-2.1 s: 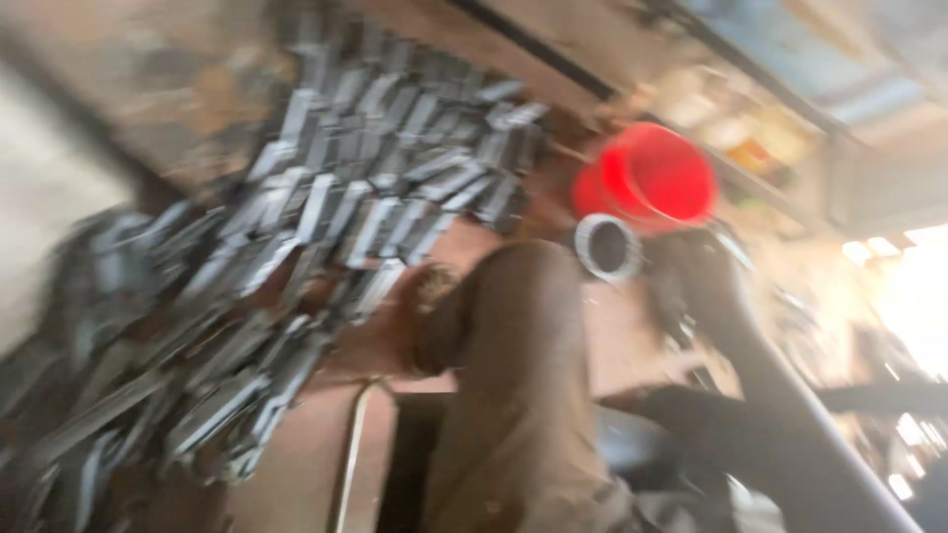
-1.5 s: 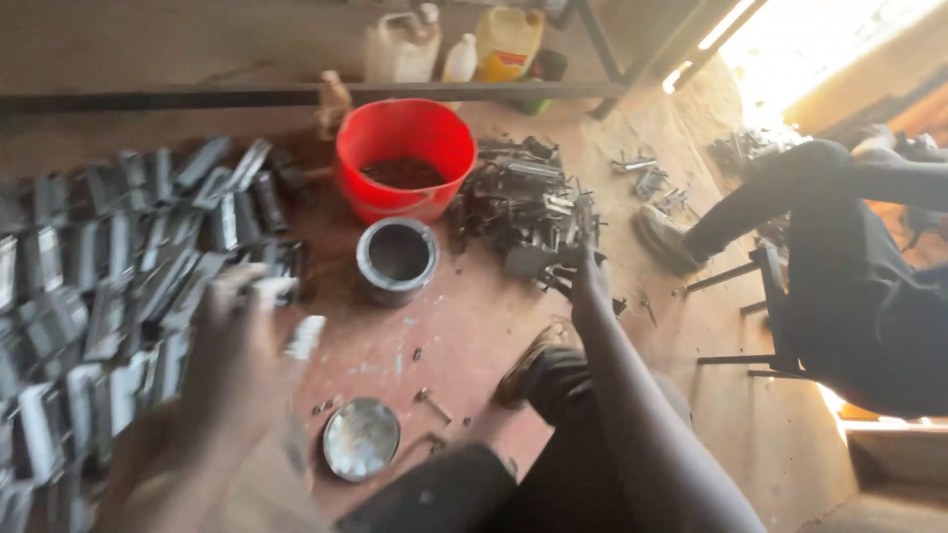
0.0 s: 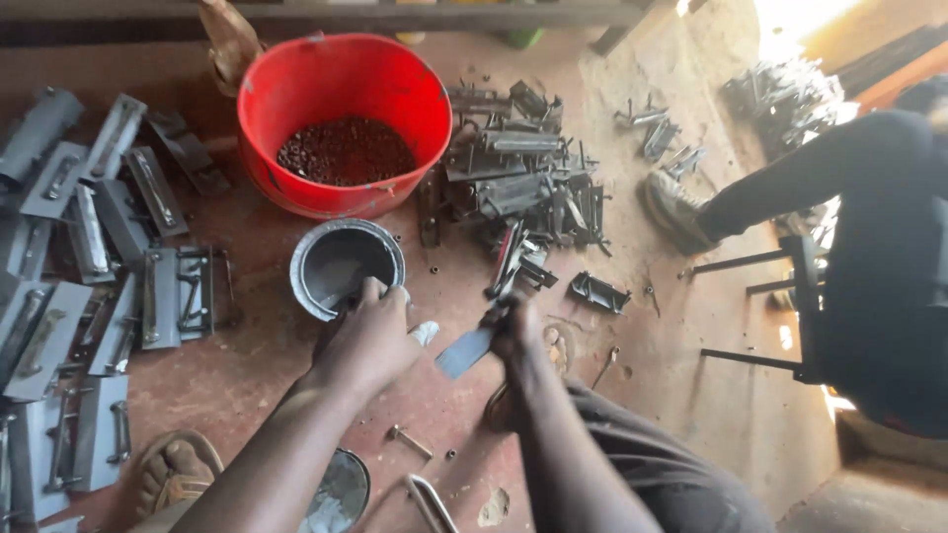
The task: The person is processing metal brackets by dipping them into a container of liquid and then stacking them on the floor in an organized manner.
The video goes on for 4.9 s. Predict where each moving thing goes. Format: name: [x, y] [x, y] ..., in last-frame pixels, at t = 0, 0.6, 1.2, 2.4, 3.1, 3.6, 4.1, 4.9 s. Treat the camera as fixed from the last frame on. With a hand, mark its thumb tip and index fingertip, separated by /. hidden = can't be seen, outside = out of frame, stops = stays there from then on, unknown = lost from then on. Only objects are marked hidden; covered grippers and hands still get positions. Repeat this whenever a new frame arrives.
metal angle bracket with holes: [508, 264] [365, 226] [339, 237] [323, 244] [343, 264] [418, 242] [233, 175] [206, 149]
gray paintbrush: [471, 346] [504, 352] [468, 352] [411, 282] [499, 353] [506, 315] [415, 312] [336, 263]
long metal bar with two bolts: hidden [405, 221] [402, 259] hidden [274, 389] stops
short metal bar with two bolts: hidden hidden hidden [371, 277] [388, 413] stops
left hand: [426, 330]/[403, 314] [409, 204]/[382, 211] [337, 190]/[308, 200] [309, 240]/[314, 228] [344, 249]/[356, 236] [401, 254]/[402, 259] [217, 224]/[226, 216] [182, 194]/[195, 182]
right hand: [496, 300]/[492, 293] [446, 235]/[452, 238] [413, 268]/[419, 266] [372, 314]/[385, 304] [389, 263]/[403, 251] [474, 185]/[479, 220] [416, 231]/[422, 270] [332, 267]/[331, 252]

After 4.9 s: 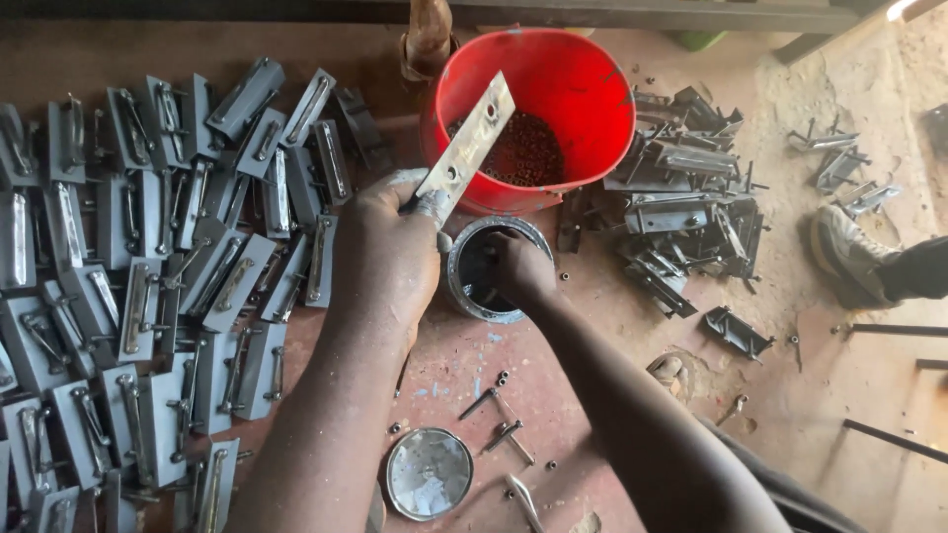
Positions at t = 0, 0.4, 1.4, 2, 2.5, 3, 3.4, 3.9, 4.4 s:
metal angle bracket with holes: [465, 151] [518, 175] [520, 252] [520, 242] [516, 245] [493, 240] [510, 226] stops
gray paintbrush: [489, 259] [556, 264] [598, 231] [614, 226] [671, 205] [603, 213] [587, 233] stops
left hand: [442, 194]/[440, 180] [452, 183]/[452, 170] [483, 236]/[486, 238] [461, 236]/[468, 232] [450, 230]/[445, 225] [450, 239]/[427, 227] [463, 224]/[444, 225] [460, 224]/[443, 226] [452, 225]/[433, 221]
right hand: [486, 262]/[485, 247] [603, 234]/[592, 240] [665, 200]/[644, 215] [674, 185]/[669, 193] [754, 168]/[734, 189] [663, 211]/[661, 211] [642, 224]/[627, 204] [641, 227]/[627, 203] [626, 227]/[617, 211]

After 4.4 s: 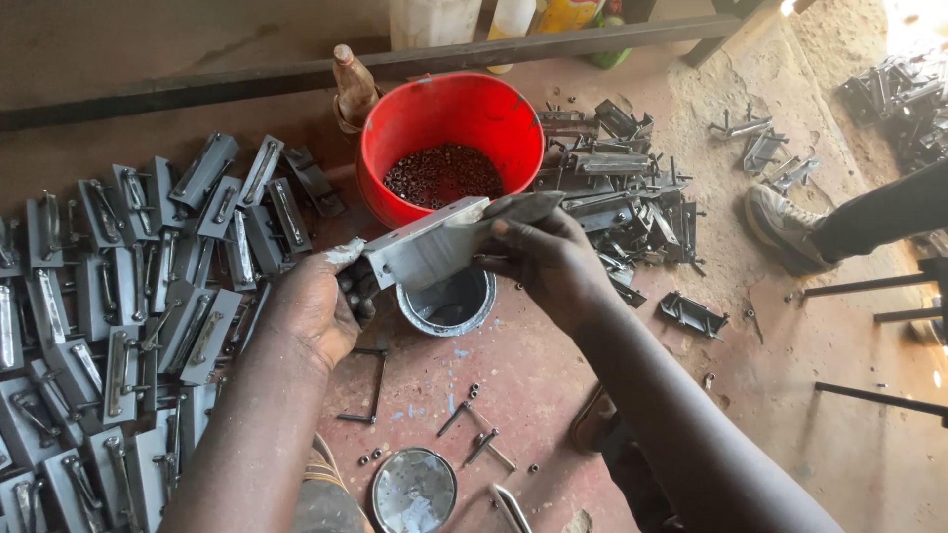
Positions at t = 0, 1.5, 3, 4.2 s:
metal angle bracket with holes: [416, 243] [391, 228] [415, 261] [431, 264]
gray paintbrush: [471, 238] [449, 282] [533, 244] [435, 304]
left hand: [366, 247]/[354, 246] [336, 254]/[343, 262] [377, 260]/[383, 263] [410, 293]/[422, 302]
right hand: [500, 226]/[495, 213] [441, 287]/[430, 272] [543, 199]/[537, 197] [450, 301]/[451, 289]

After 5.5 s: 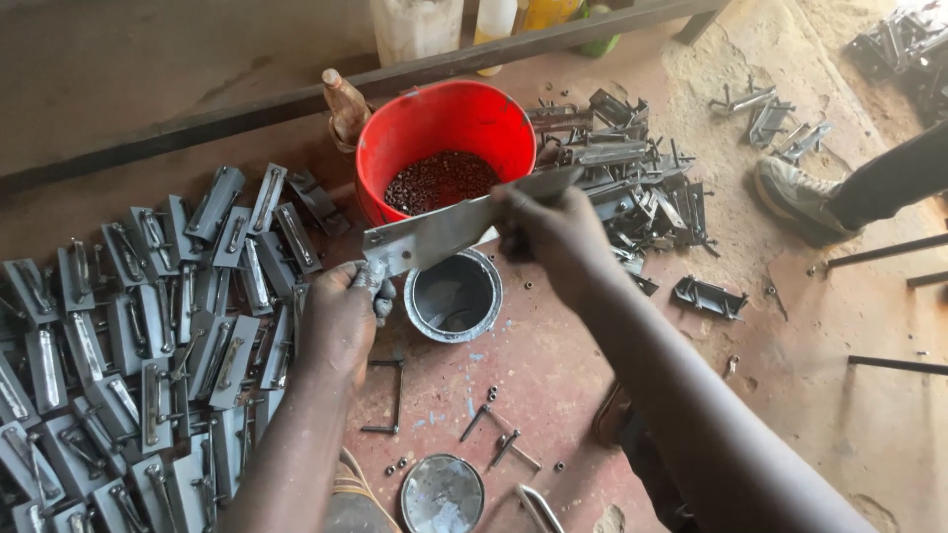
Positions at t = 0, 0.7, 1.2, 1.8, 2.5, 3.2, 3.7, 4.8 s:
metal angle bracket with holes: [407, 246] [424, 255] [418, 235] [414, 246] [416, 257] [420, 254] [420, 223] [417, 234]
gray paintbrush: [481, 216] [488, 224] [545, 174] [446, 255] [417, 230] [436, 213] [510, 164] [503, 183]
left hand: [373, 264]/[390, 275] [383, 272]/[396, 287] [371, 268]/[377, 276] [380, 270]/[396, 286] [388, 279]/[398, 283] [389, 279]/[396, 284] [388, 271]/[395, 289] [376, 273]/[367, 288]
right hand: [490, 192]/[497, 204] [468, 230]/[474, 225] [555, 158]/[561, 164] [448, 264]/[436, 249] [443, 236]/[439, 233] [451, 225]/[445, 220] [517, 195]/[510, 182] [539, 175]/[525, 162]

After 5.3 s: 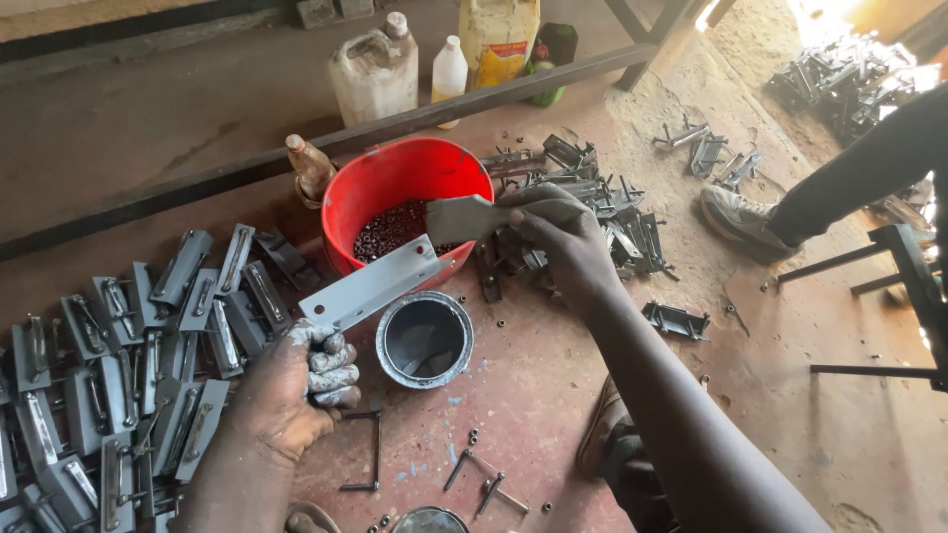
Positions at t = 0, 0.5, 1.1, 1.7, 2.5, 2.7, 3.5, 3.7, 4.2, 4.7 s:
metal angle bracket with holes: [373, 286] [381, 287] [394, 307] [392, 294] [389, 275] [386, 284] [391, 305] [395, 299] [378, 294] [385, 312]
gray paintbrush: [486, 218] [495, 230] [407, 279] [501, 232] [544, 213] [484, 220] [430, 258] [463, 246] [405, 323] [403, 343]
left hand: [337, 335]/[323, 349] [339, 337]/[329, 351] [357, 328]/[355, 342] [347, 331]/[344, 344] [325, 330]/[346, 308] [328, 323]/[348, 318] [350, 325]/[352, 341] [351, 333]/[341, 350] [365, 330]/[382, 316] [374, 348]/[386, 352]
right hand: [507, 220]/[494, 209] [515, 224]/[504, 215] [440, 264]/[424, 262] [521, 222]/[510, 214] [557, 200]/[552, 206] [517, 207]/[498, 203] [463, 249]/[446, 234] [488, 236]/[475, 229] [395, 335]/[395, 325] [385, 349]/[404, 342]

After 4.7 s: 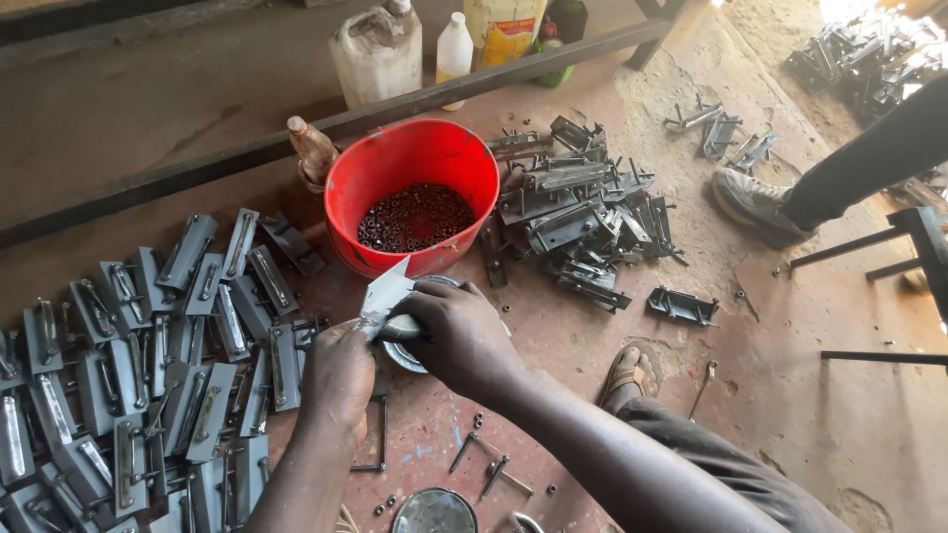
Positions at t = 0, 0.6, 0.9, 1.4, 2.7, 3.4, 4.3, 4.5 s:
metal angle bracket with holes: [385, 296] [384, 334] [514, 317] [421, 373] [378, 286] [361, 276] [349, 260] [361, 269]
gray paintbrush: [403, 327] [410, 325] [408, 331] [440, 276] [418, 287] [464, 219] [470, 365] [486, 396]
left hand: [375, 332]/[386, 337] [379, 355]/[387, 338] [379, 351]/[391, 331] [384, 364]/[395, 354] [328, 312]/[310, 324] [313, 313]/[301, 319] [290, 317]/[288, 292] [305, 305]/[300, 295]
right hand: [385, 333]/[404, 327] [405, 329]/[408, 324] [416, 340]/[418, 330] [421, 296]/[432, 296] [423, 279]/[420, 274] [479, 220]/[479, 233] [470, 379]/[489, 379] [486, 411]/[499, 409]

